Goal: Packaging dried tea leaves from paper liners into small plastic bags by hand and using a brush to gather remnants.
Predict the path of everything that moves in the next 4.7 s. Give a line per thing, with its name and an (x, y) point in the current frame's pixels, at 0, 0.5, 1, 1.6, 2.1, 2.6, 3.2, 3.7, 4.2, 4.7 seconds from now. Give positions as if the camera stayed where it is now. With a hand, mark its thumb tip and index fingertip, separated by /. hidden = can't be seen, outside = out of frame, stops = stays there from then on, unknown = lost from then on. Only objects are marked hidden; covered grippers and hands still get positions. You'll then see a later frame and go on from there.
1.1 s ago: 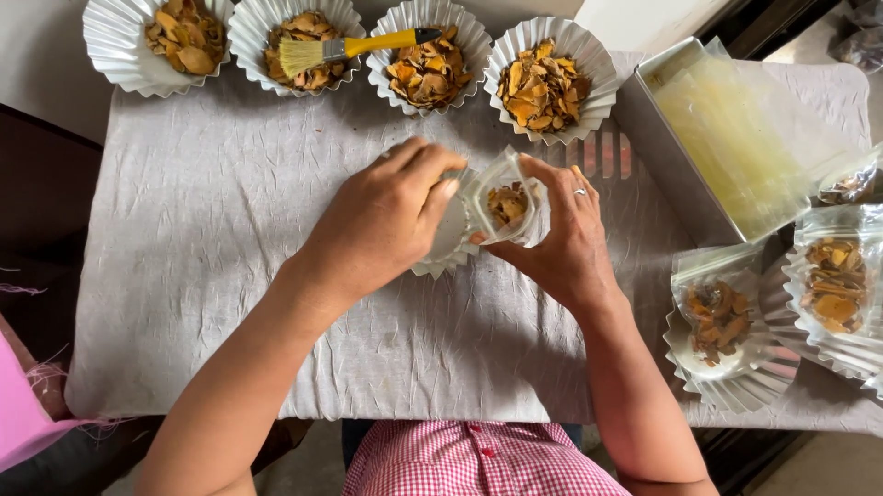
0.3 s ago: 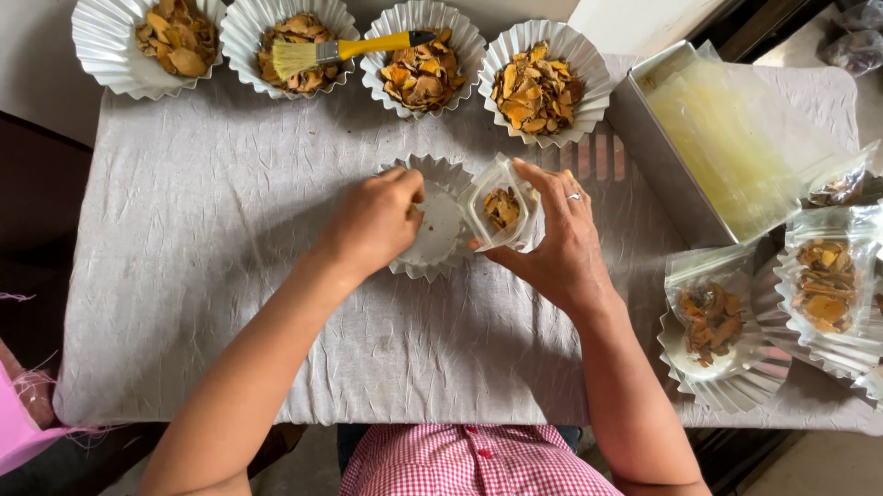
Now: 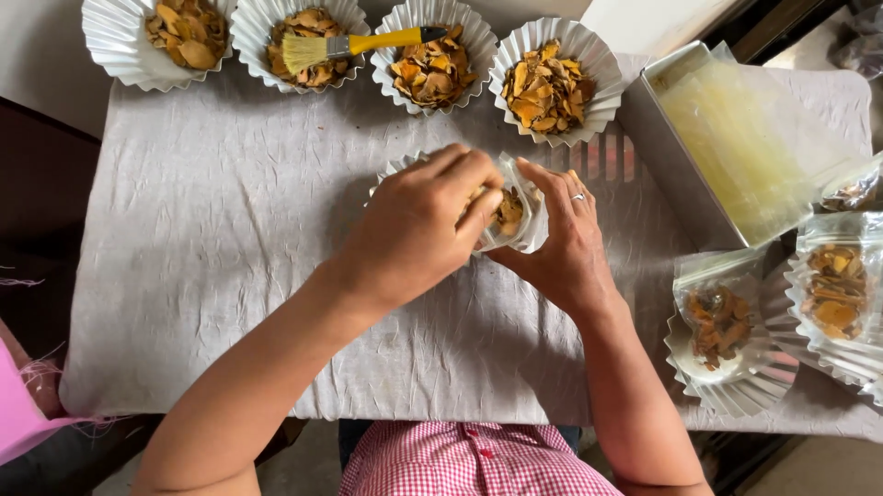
small clear zip bag of dried leaves: (509, 211) (500, 210) (502, 210) (500, 212) (495, 216) (485, 221) (487, 294) (465, 258) (448, 255) (466, 274)
left hand: (486, 189)/(489, 193) (407, 229)/(431, 216) (425, 218)/(436, 190) (412, 224)/(418, 223) (420, 217)/(419, 229) (460, 219)/(458, 217) (458, 315)/(464, 292) (455, 272)/(449, 232) (468, 246)/(463, 249) (470, 254)/(464, 276)
right hand: (485, 251)/(521, 165) (476, 250)/(516, 168) (477, 252)/(514, 168) (479, 250)/(517, 167) (474, 255)/(507, 170) (459, 257)/(507, 176) (517, 291)/(491, 273) (518, 233)/(501, 230) (473, 228)/(471, 227) (495, 246)/(483, 244)

